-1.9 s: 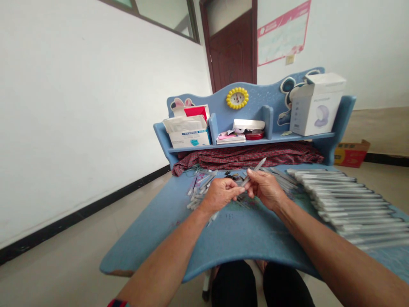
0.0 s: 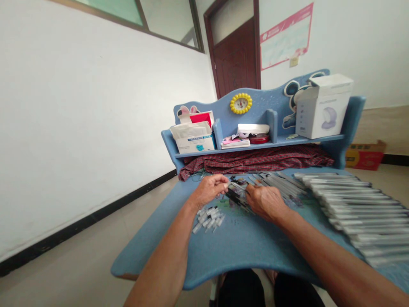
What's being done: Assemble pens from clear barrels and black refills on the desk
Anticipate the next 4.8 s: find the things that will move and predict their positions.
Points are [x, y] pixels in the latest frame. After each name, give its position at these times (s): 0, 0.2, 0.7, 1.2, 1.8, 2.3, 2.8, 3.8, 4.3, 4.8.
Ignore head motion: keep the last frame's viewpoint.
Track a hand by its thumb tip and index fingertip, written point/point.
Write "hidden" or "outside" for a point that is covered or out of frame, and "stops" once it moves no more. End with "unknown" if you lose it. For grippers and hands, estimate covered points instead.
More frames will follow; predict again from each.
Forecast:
left hand: [228, 187]/[229, 186] [228, 186]/[230, 185] [227, 182]/[225, 188] [226, 183]/[225, 182] [232, 187]/[231, 182] [227, 181]/[225, 177] [233, 184]/[228, 181] [232, 185]/[231, 189] [231, 177]/[229, 183] [222, 169]/[223, 176]
right hand: [249, 192]/[251, 195] [250, 193]/[253, 196] [249, 196]/[250, 198] [249, 195]/[252, 199] [241, 198]/[246, 206] [239, 201]/[245, 210] [240, 202]/[245, 212] [241, 199]/[246, 202] [239, 194]/[243, 193] [250, 184]/[251, 186]

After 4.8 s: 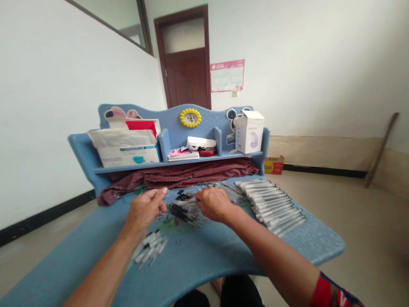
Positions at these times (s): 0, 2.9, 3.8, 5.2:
clear pen barrel: hidden [154, 205] [155, 206] [137, 197]
left hand: [168, 189]/[169, 197] [163, 201]/[160, 208] [164, 201]/[161, 209] [133, 195]/[136, 197]

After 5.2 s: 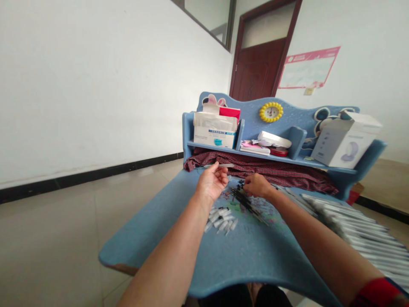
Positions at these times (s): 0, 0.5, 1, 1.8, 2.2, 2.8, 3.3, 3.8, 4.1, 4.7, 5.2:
clear pen barrel: [222, 166] [234, 173] [238, 175] [243, 179] [241, 178] [236, 177] stops
left hand: [219, 163]/[223, 166] [236, 170]/[238, 175] [239, 173]/[240, 177] [246, 176]/[245, 183] [245, 176]/[242, 182] stops
right hand: [245, 188]/[245, 190] [261, 184]/[257, 182] [259, 189]/[258, 183] [259, 193]/[258, 187] [257, 192]/[256, 188] [249, 191]/[252, 196] [251, 187]/[252, 197] stops

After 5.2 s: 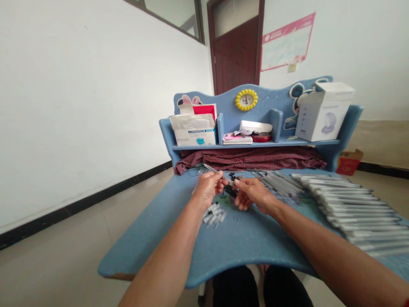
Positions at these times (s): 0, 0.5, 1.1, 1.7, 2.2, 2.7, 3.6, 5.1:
clear pen barrel: [219, 175] [220, 174] [224, 173] [230, 176] [230, 176] [227, 179] stops
clear pen cap: hidden hidden hidden hidden hidden [203, 173] [211, 172] [216, 176]
left hand: [224, 172]/[223, 178] [225, 172]/[224, 178] [231, 176]/[228, 182] [211, 209]/[212, 209] [209, 195]/[210, 195] [204, 176]/[202, 175] [213, 172]/[209, 173] [216, 175]/[213, 176]
right hand: [234, 183]/[234, 190] [234, 183]/[236, 190] [233, 183]/[235, 190] [234, 184]/[240, 191] [236, 184]/[241, 191] [235, 187]/[240, 193] [234, 188]/[239, 195] [227, 185]/[227, 184]

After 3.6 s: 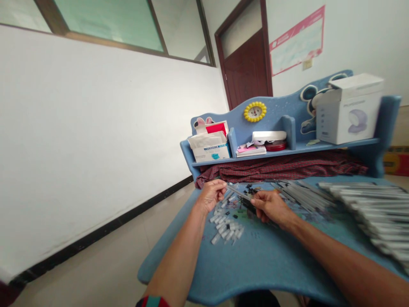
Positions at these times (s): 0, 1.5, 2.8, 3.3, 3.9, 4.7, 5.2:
clear pen barrel: [241, 194] [241, 193] outside outside hidden hidden hidden
left hand: [228, 185]/[225, 186] [230, 188]/[228, 189] [234, 193]/[232, 197] [233, 196]/[230, 203] [234, 201]/[230, 207] [230, 208]/[231, 209] [254, 215]/[257, 218]
right hand: [250, 201]/[256, 207] [243, 197]/[243, 196] outside unknown

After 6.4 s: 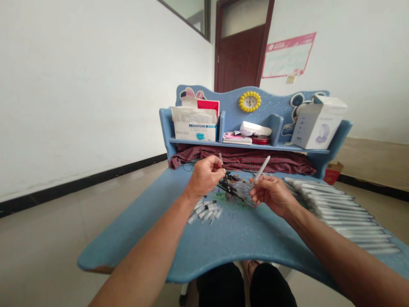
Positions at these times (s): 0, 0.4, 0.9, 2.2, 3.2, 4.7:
clear pen barrel: [261, 170] [263, 174] [265, 173] [276, 183] [261, 193] [266, 196]
black pen refill: [222, 166] [227, 170] [233, 169] hidden hidden hidden
left hand: [224, 171]/[222, 170] [219, 164]/[214, 162] [224, 167]/[220, 166] [217, 197]/[218, 201] [241, 178]/[241, 178] [245, 184]/[245, 183]
right hand: [253, 184]/[252, 183] [250, 179]/[250, 180] [251, 176]/[252, 174] [284, 184]/[284, 187] [247, 190]/[247, 191] [252, 189]/[250, 193]

